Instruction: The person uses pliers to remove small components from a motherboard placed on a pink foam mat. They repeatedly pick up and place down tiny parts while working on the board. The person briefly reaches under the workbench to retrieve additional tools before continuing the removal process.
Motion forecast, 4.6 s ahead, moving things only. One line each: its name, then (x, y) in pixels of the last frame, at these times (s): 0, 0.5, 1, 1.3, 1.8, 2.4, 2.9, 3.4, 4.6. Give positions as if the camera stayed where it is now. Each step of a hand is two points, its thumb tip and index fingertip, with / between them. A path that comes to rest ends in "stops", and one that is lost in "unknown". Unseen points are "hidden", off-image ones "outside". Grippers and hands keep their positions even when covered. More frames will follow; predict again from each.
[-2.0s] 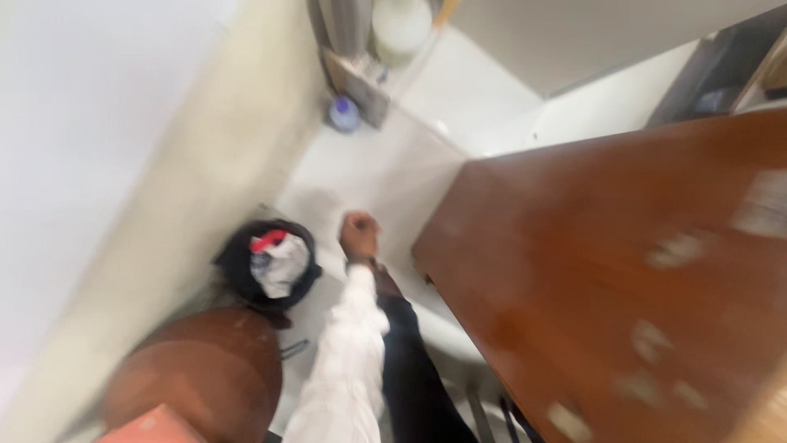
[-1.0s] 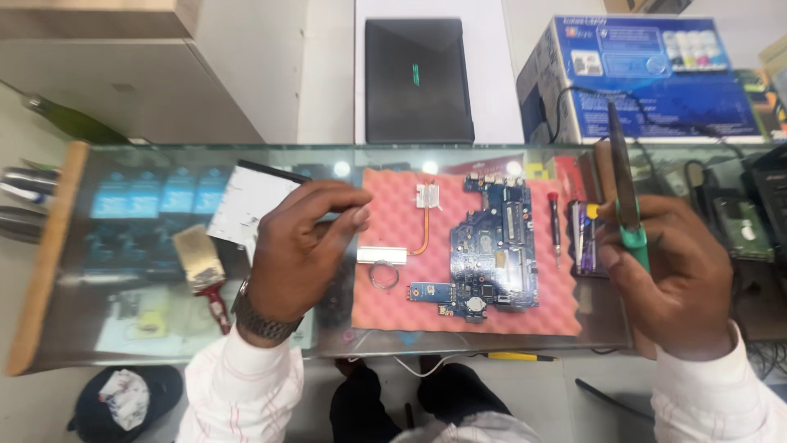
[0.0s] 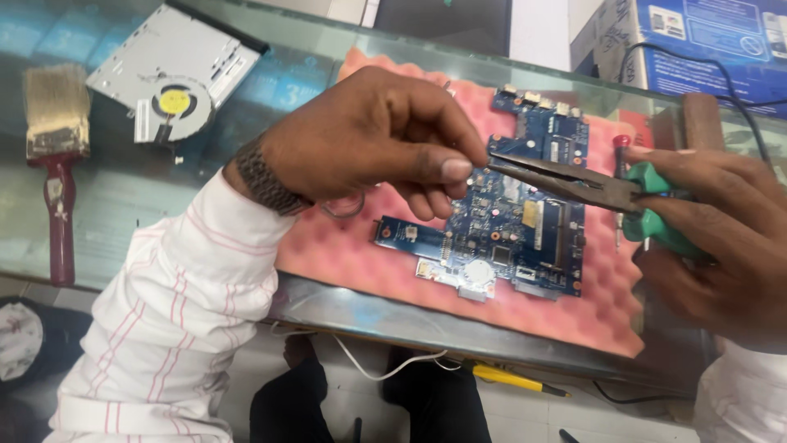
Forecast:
green-handled needle-nose pliers: (615, 194) (597, 199) (591, 212) (600, 216) (625, 201) (620, 206) (619, 208) (620, 215) (590, 230)
small cylindrical capacitor: hidden (465, 175) (459, 198) (469, 204) (513, 148) (511, 146) (509, 153) (519, 149) (495, 142)
left hand: (456, 168)/(474, 160) (451, 166)/(471, 163) (453, 179)/(471, 184) (457, 188)/(476, 192) (480, 174)/(513, 128) (488, 166)/(515, 132) (490, 171)/(517, 137) (497, 171)/(536, 128) (483, 158)/(515, 137)
right hand: (655, 237)/(643, 193) (634, 241)/(624, 203) (638, 239)/(617, 209) (635, 229)/(626, 215) (639, 221)/(653, 214) (633, 231)/(651, 216) (632, 230)/(646, 218) (637, 241)/(649, 229) (601, 270)/(595, 250)

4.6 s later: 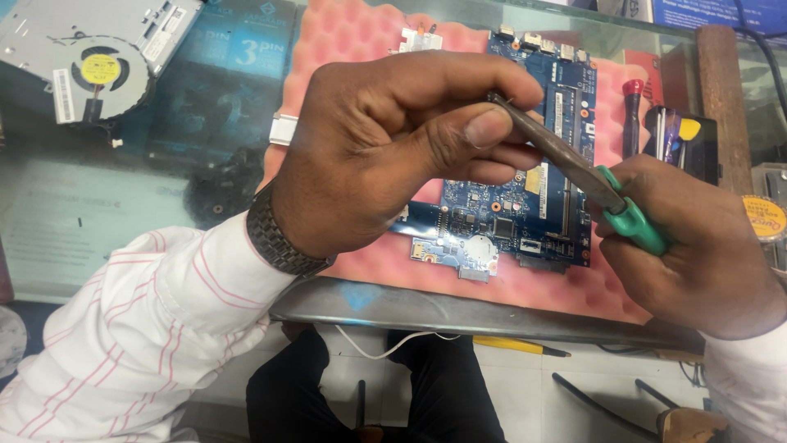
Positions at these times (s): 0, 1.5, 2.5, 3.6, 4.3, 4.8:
green-handled needle-nose pliers: (599, 191) (604, 170) (583, 154) (580, 171) (569, 189) (626, 162)
small cylindrical capacitor: (494, 97) (494, 92) (459, 80) (459, 102) (460, 106) (434, 66)
left hand: (487, 120)/(524, 91) (468, 91)/(442, 126) (452, 69)/(456, 97) (449, 106)/(457, 120) (457, 109)/(462, 127) (422, 60)/(417, 93)
right hand: (610, 234)/(605, 214) (623, 209)/(605, 181) (625, 177)/(627, 173) (616, 210)/(623, 191) (591, 243)/(603, 231) (640, 215)/(630, 200)

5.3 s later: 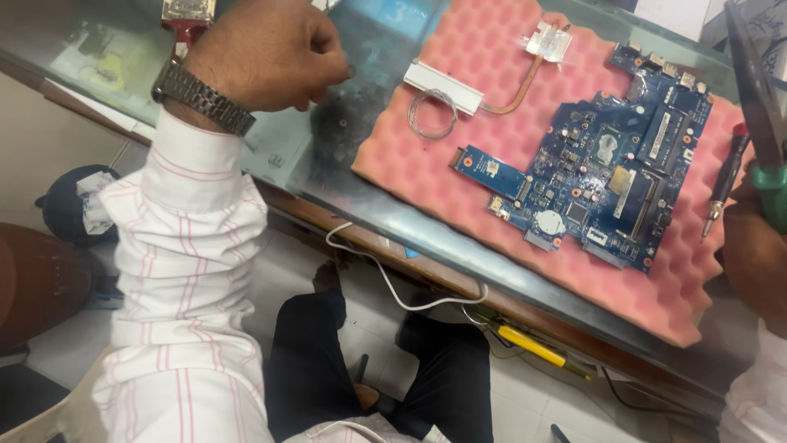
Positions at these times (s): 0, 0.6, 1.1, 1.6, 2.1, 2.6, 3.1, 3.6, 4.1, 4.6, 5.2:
green-handled needle-nose pliers: (765, 129) (711, 167) (690, 165) (732, 139) outside outside (596, 201) (228, 28) (221, 20) (208, 15) (208, 15)
left hand: (340, 65)/(327, 83) (453, 25)/(453, 7) (603, 105)/(624, 80) (565, 44)/(555, 43) (546, 38)/(525, 39) (506, 44)/(502, 29) (586, 13)/outside (635, 43)/outside (641, 56)/(664, 26) (591, 77)/(608, 41) (324, 237)/(320, 205)
right hand: (731, 202)/(731, 186) (731, 204)/(744, 205) (716, 200)/(722, 180) outside outside outside (529, 296)/(553, 240) (261, 83)/(303, 107) (217, 78)/(269, 70) (744, 77)/(760, 103) (427, 193)/(434, 172)

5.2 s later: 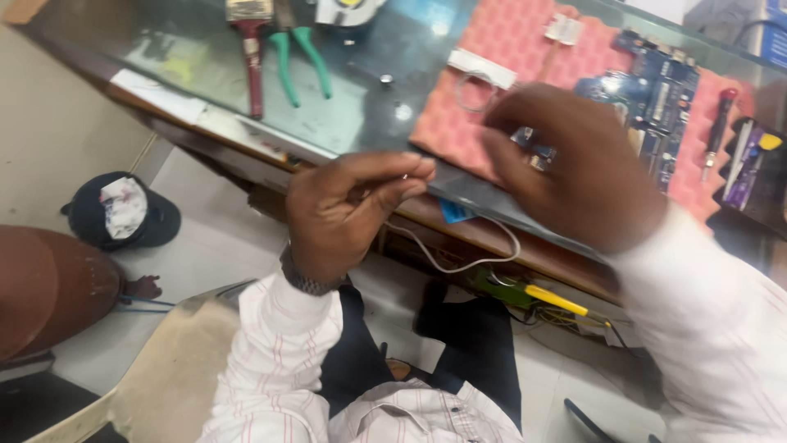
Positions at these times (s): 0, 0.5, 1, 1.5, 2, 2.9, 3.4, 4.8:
green-handled needle-nose pliers: (284, 20) (291, 22) (728, 40) (704, 152) (652, 183) (651, 190) (658, 198) (668, 188)
tiny metal pin: (406, 176) hidden hidden hidden (607, 48) (612, 63) (614, 70) (624, 67)
left hand: (413, 181)/(412, 155) (278, 192)/(256, 174) (566, 23)/(572, 3) (622, 36)/outside (600, 59)/outside (605, 56)/(645, 15) (606, 64)/(609, 63) (608, 68)/(616, 67)
right hand: (490, 144)/(494, 128) (286, 75)/(319, 61) (749, 141)/(695, 112) (737, 236)/(714, 202) (700, 246)/(670, 226) (707, 255)/(677, 232) (713, 258)/(683, 237) (702, 248)/(688, 233)

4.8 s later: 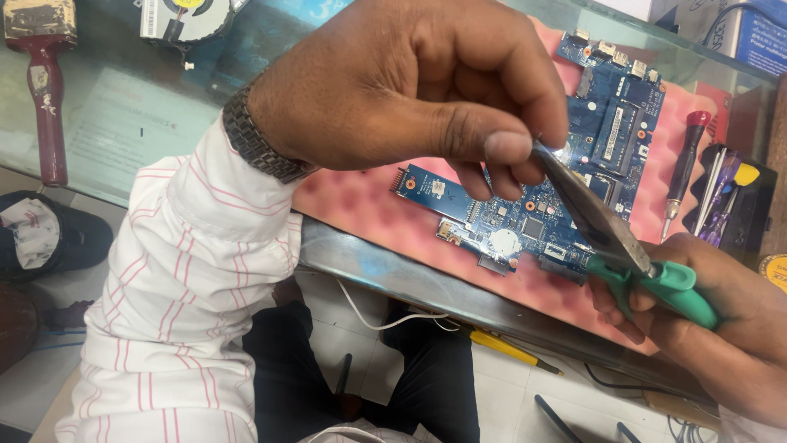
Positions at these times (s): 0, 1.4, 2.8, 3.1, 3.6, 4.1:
green-handled needle-nose pliers: (621, 249) (620, 235) (629, 238) (618, 224) (613, 223) (610, 228)
tiny metal pin: (537, 137) (553, 91) (528, 115) (515, 118) (506, 117) (496, 130)
left hand: (511, 142)/(530, 131) (511, 105)/(542, 92) (500, 136)/(498, 100) (488, 112)/(486, 112) (481, 110)/(485, 118) (477, 118)/(476, 125)
right hand: (662, 318)/(646, 301) (639, 312)/(620, 286) (648, 296)/(645, 252) (662, 270)/(667, 255) (674, 271)/(669, 279) (664, 270)/(657, 264)

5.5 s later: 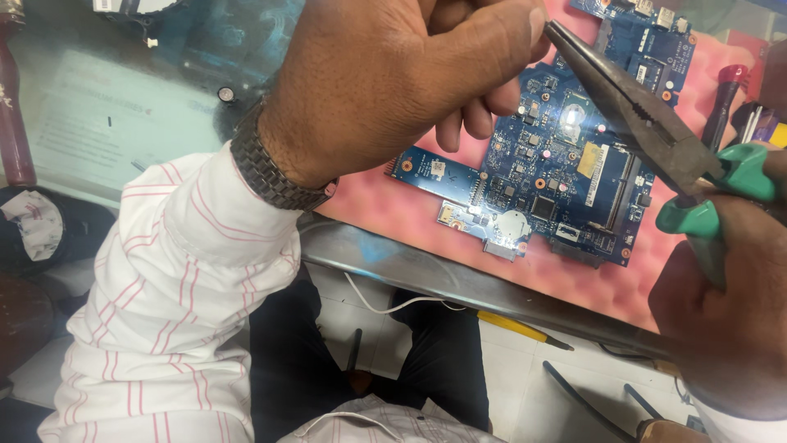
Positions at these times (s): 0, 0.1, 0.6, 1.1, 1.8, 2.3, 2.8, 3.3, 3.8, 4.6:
green-handled needle-nose pliers: (686, 162) (686, 163) (694, 178) (681, 185) (683, 179) (734, 161) (710, 160) (690, 160) (693, 160) (704, 162)
tiny metal pin: (547, 22) (547, 23) (561, 49) (574, 52) (573, 46) (543, 58) hidden hidden hidden hidden
left hand: (534, 15)/(530, 61) (532, 18)/(539, 53) (526, 55)/(540, 75) (540, 54)/(552, 69) (544, 70)/(555, 66) (504, 72)/(507, 86) (487, 93)/(509, 99) (508, 114)/(530, 122) (512, 111)/(534, 123) (474, 73)/(495, 71)
right hand: (719, 258)/(684, 228) (721, 252)/(684, 222) (704, 243)/(687, 224) (708, 253)/(678, 240) (703, 243)/(676, 227) (739, 242)/(726, 208) (746, 248)/(722, 189) (742, 237)/(723, 183) (745, 247)/(730, 178) (734, 229)/(712, 172)

